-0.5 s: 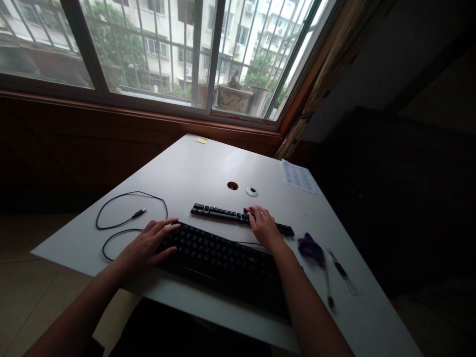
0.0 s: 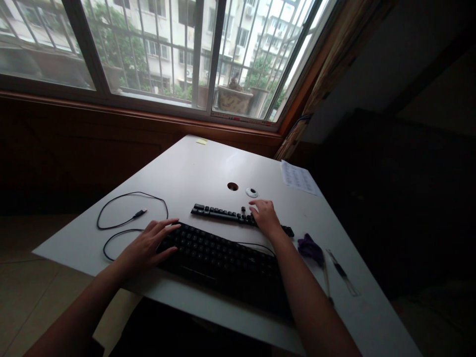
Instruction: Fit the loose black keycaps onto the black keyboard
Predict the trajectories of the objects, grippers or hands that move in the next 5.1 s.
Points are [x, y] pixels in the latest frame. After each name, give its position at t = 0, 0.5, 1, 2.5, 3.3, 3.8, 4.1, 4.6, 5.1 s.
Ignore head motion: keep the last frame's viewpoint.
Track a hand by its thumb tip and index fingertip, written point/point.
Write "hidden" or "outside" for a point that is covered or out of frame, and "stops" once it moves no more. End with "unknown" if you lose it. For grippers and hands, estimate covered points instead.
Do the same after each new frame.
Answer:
black keycap: [243, 209] [243, 208] [244, 225] [240, 274] stops
right hand: [252, 208]/[249, 204] [244, 207]/[242, 207] [247, 229]/[246, 224] [245, 278]/[237, 271] [251, 280]/[243, 273] [250, 281]/[242, 273] [249, 280]/[240, 272] [244, 280]/[239, 278] [246, 281]/[239, 274]

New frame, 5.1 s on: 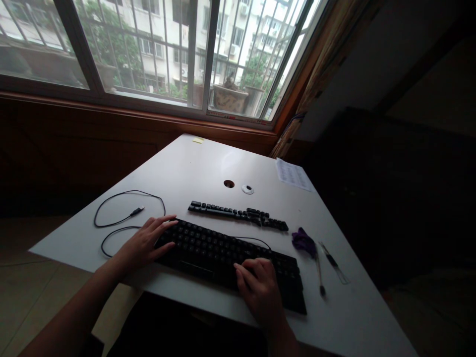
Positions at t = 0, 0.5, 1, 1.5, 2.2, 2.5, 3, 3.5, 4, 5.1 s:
right hand: [241, 273]/[235, 266] [243, 272]/[235, 267] [236, 281]/[225, 266] [238, 280]/[225, 265] [239, 275]/[232, 258] [240, 273]/[233, 256] [247, 269]/[243, 256] [253, 268]/[247, 256] [258, 271]/[250, 263] [257, 213]/[253, 210]

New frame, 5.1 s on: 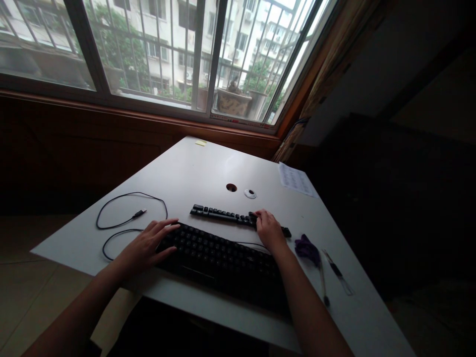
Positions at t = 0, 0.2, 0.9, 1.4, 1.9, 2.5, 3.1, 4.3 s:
black keycap: [251, 214] [249, 210] [247, 208] [247, 205] [250, 248] [251, 275] [251, 276] [248, 276]
right hand: [259, 218]/[255, 215] [256, 215]/[252, 212] [250, 206]/[251, 204] [249, 206]/[250, 205] [257, 248]/[253, 246] [255, 275]/[250, 272] stops

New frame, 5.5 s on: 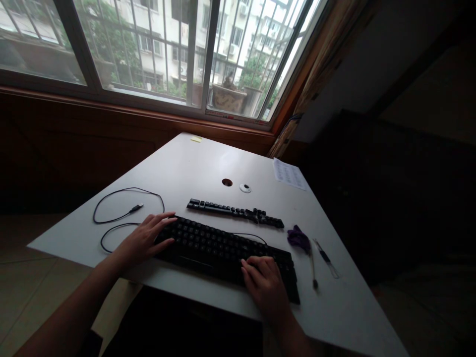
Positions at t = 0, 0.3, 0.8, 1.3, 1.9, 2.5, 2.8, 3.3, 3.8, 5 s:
left hand: [171, 239]/[177, 221] [170, 239]/[177, 220] [170, 239]/[177, 220] [170, 239]/[177, 220] [170, 239]/[177, 220] [159, 228]/[168, 216] [161, 223]/[164, 222] [164, 212]/[164, 212] [161, 218]/[161, 220] [170, 238]/[174, 223]
right hand: [246, 269]/[241, 262] [251, 272]/[246, 261] [252, 273]/[246, 263] [251, 272]/[245, 262] [251, 272]/[245, 261] [252, 272]/[246, 262] [247, 273]/[245, 259] [237, 282]/[243, 257] [239, 283]/[243, 261] [249, 276]/[243, 263]

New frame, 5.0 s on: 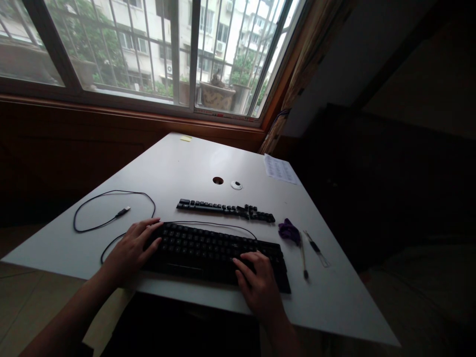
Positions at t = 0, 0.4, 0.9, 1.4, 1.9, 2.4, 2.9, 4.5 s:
left hand: [159, 240]/[163, 225] [160, 239]/[164, 224] [160, 238]/[164, 223] [160, 239]/[165, 224] [158, 245]/[169, 240] stops
right hand: [242, 272]/[235, 260] [242, 272]/[235, 260] [243, 271]/[235, 259] [241, 272]/[232, 259] [237, 270]/[228, 259] [239, 268]/[231, 257] [255, 212]/[252, 201] [242, 199]/[244, 193]

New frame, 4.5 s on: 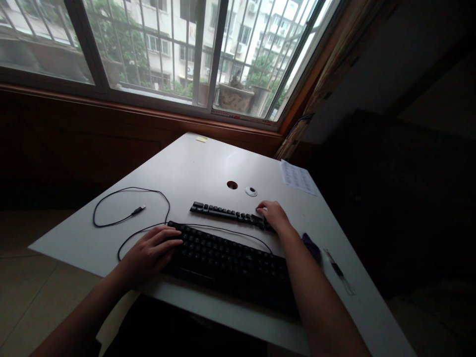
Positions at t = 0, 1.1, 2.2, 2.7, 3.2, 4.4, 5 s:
black keycap: [259, 210] [286, 288] [283, 287] [284, 285] [283, 286] stops
right hand: [256, 206]/[258, 200] [289, 292]/[284, 285] [289, 293]/[283, 286] [288, 292]/[283, 284] [287, 293]/[282, 286] [286, 293]/[281, 285] [283, 292]/[282, 296]

